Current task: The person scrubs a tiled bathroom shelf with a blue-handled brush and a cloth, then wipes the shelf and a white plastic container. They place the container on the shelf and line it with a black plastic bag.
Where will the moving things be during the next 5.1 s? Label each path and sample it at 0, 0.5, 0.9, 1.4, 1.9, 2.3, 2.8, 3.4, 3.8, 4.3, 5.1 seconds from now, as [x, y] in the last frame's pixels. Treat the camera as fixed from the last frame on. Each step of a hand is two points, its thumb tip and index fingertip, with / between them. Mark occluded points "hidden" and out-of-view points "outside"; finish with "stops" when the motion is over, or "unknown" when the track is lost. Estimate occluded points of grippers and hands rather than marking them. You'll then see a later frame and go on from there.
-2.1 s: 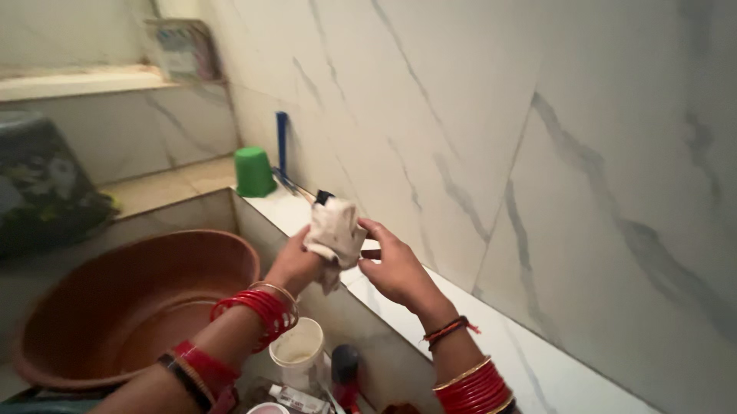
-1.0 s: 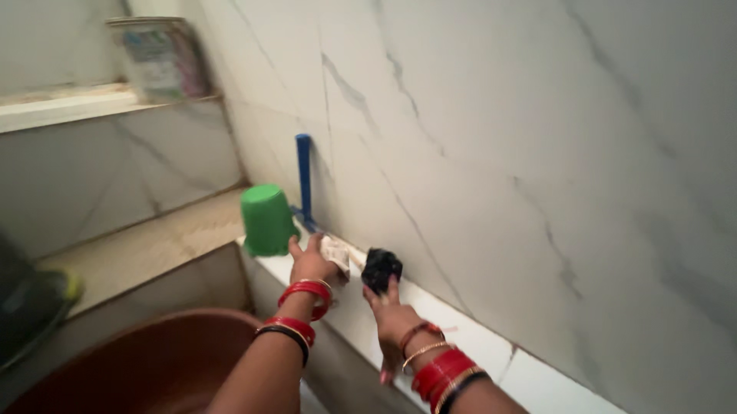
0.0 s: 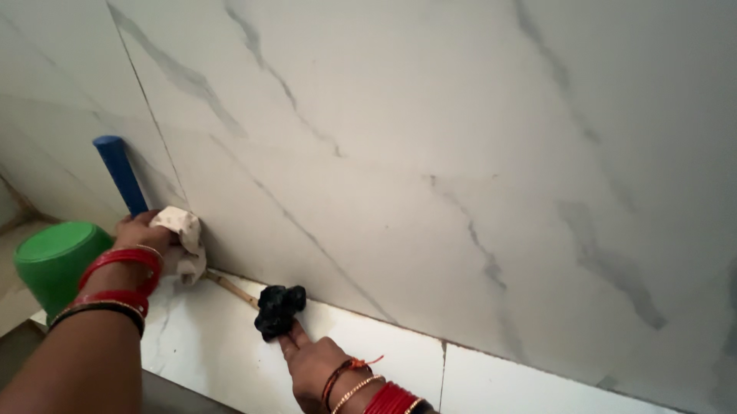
off-white cloth: [181, 238] [205, 246] outside outside outside outside outside outside outside outside outside
small crumpled black plastic: [279, 310] [280, 336] [283, 396] [311, 275] outside [32, 285] [20, 329] hidden hidden hidden hidden
thin wooden stick: [230, 287] [230, 287] [175, 324] outside hidden hidden hidden hidden hidden hidden hidden
green plastic mug: [60, 265] [60, 265] [60, 265] [60, 265] [60, 265] [60, 265] [60, 265] [79, 291] [82, 294] [189, 320] outside
left hand: [174, 229]/[163, 214] [214, 228]/[189, 213] outside/[40, 386] outside outside outside outside outside outside outside outside
right hand: [313, 390]/[285, 328] outside/[280, 339] outside/[280, 393] [282, 274]/[269, 262] outside [119, 307]/[121, 289] [91, 303]/[111, 241] [97, 281]/[74, 219] [94, 294]/[81, 237] [137, 298]/[187, 234] outside

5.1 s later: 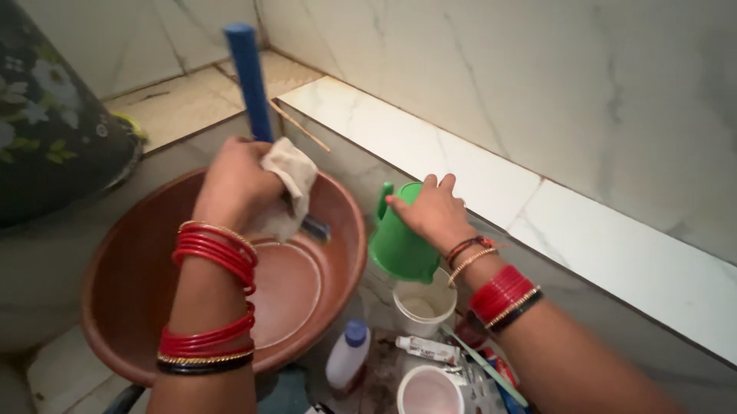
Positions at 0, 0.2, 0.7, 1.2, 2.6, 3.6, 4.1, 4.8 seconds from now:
off-white cloth: [289, 182] [339, 191] [599, 256] outside outside outside outside outside
blue-handled squeegee brush: [253, 94] [321, 101] [650, 144] outside outside outside outside outside
green plastic mug: [404, 236] [402, 256] [409, 261] stops
left hand: [293, 161]/[274, 153] [345, 183]/[328, 160] [620, 251]/[620, 237] outside outside outside outside outside
right hand: [388, 197]/[430, 181] [407, 193]/[437, 179] [646, 282]/[597, 235] outside outside outside outside outside

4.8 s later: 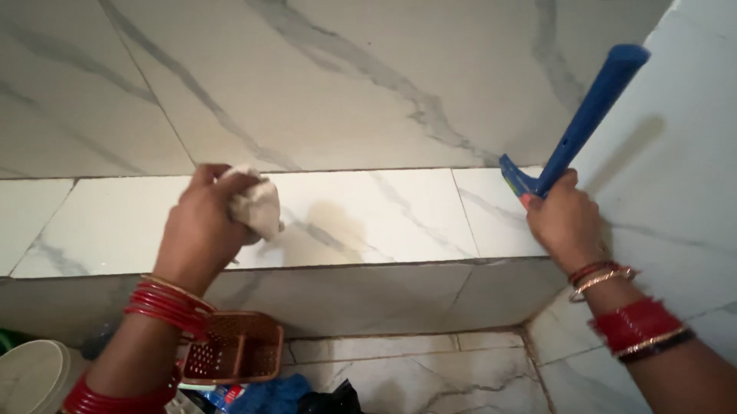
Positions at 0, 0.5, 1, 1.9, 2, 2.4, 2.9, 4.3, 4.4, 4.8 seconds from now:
off-white cloth: [257, 205] [206, 226] [181, 226] [145, 245] [145, 243] [206, 280] [289, 346] [242, 292] [280, 290] [349, 268]
blue-handled squeegee brush: [582, 130] [370, 158] [417, 106] [222, 124] [242, 116] [345, 133] [227, 145] [327, 115] [413, 121] [517, 134]
left hand: [265, 234]/[255, 184] [201, 245]/[204, 200] [174, 239]/[177, 203] [139, 261]/[147, 232] [135, 258]/[141, 231] [185, 294]/[195, 279] [285, 356]/[284, 322] [237, 301]/[220, 285] [264, 286]/[266, 268] [334, 270]/[342, 244]
right hand: [525, 195]/[558, 178] [371, 233]/[391, 205] [404, 184]/[426, 158] [211, 210]/[236, 191] [243, 204]/[266, 188] [345, 211]/[366, 183] [212, 231]/[227, 204] [311, 200]/[318, 174] [385, 201]/[396, 175] [490, 204]/[510, 178]

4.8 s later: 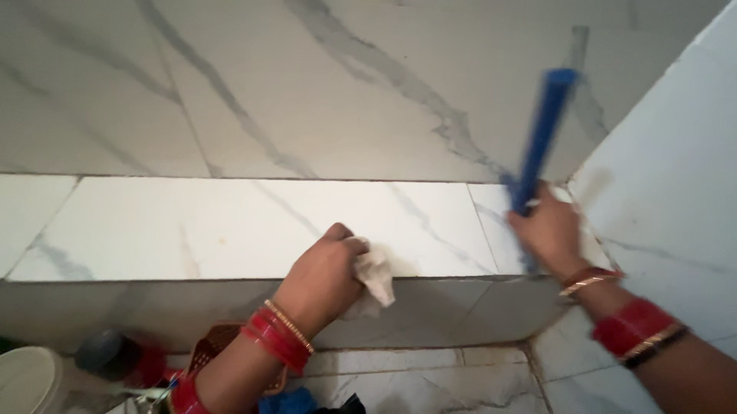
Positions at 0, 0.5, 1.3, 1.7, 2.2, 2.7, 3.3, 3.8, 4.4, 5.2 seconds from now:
off-white cloth: [372, 275] [271, 261] [293, 230] [296, 241] [139, 255] outside [17, 274] [57, 271] [53, 283] [383, 240]
blue-handled squeegee brush: [540, 147] [244, 146] [428, 134] [584, 147] [390, 148] [17, 145] [231, 121] [218, 156] outside [511, 149]
left hand: [357, 277]/[365, 250] [256, 270]/[252, 259] [282, 257]/[295, 198] [290, 254]/[298, 220] [130, 262]/[132, 229] [4, 298]/outside outside [56, 284]/[38, 255] [50, 290]/[34, 276] [366, 243]/[378, 231]
right hand: [509, 216]/[530, 191] [289, 224]/[290, 186] [411, 211]/[422, 184] [542, 214]/[568, 201] [372, 225]/[385, 208] [112, 226]/[113, 194] [227, 214]/[242, 190] [218, 236]/[233, 210] [61, 229]/[69, 204] [507, 216]/[518, 196]

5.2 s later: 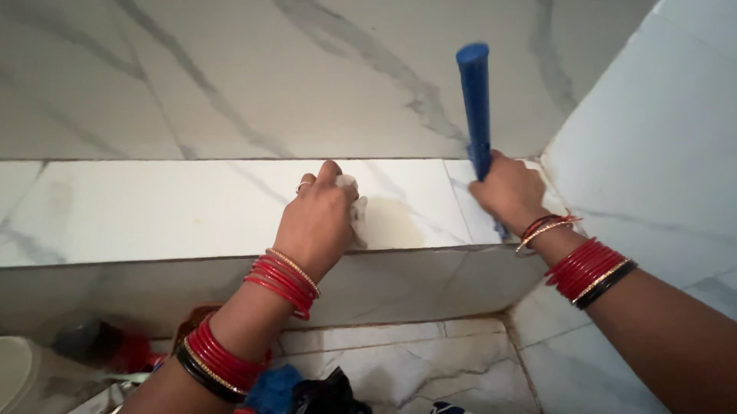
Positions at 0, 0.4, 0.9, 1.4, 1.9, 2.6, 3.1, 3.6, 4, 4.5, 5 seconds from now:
off-white cloth: [355, 209] [347, 212] [236, 235] outside outside [49, 251] [198, 300] [145, 385] outside outside outside
blue-handled squeegee brush: [478, 118] [575, 116] [318, 117] outside outside [242, 183] [335, 292] [302, 413] stops
left hand: [339, 213]/[350, 201] [333, 219]/[345, 200] [233, 258]/[236, 212] outside outside [17, 262]/[44, 220] [177, 307]/[207, 271] [104, 406]/[140, 352] outside outside outside
right hand: [476, 186]/[487, 166] [549, 180]/[564, 171] [329, 192]/[335, 171] [93, 203]/[87, 172] [8, 215]/outside [229, 295]/[240, 275] [357, 335]/[374, 333] [203, 398]/[193, 387] outside outside outside

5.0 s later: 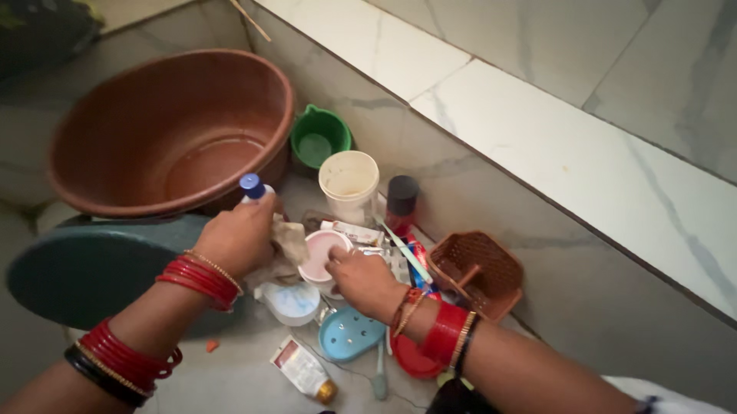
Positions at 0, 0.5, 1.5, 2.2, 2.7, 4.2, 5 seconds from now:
off-white cloth: [287, 245] [354, 216] [369, 144] [410, 130] [401, 133] [367, 98] [365, 124]
white plastic container with pinkish interior: [326, 259] [369, 231] [418, 211] [450, 183] [435, 227] [408, 172] [415, 217]
left hand: [272, 251]/[269, 219] [331, 228]/[339, 181] [438, 198]/[439, 144] [481, 185]/[401, 125] [474, 206]/[470, 154] [480, 201]/[441, 113] [434, 184]/[433, 136]
right hand: [338, 286]/[337, 276] [393, 198]/[394, 200] [539, 135]/[456, 129] [438, 236]/[555, 90] [476, 292]/[511, 94] [405, 235]/[535, 72] [492, 281]/[483, 66]

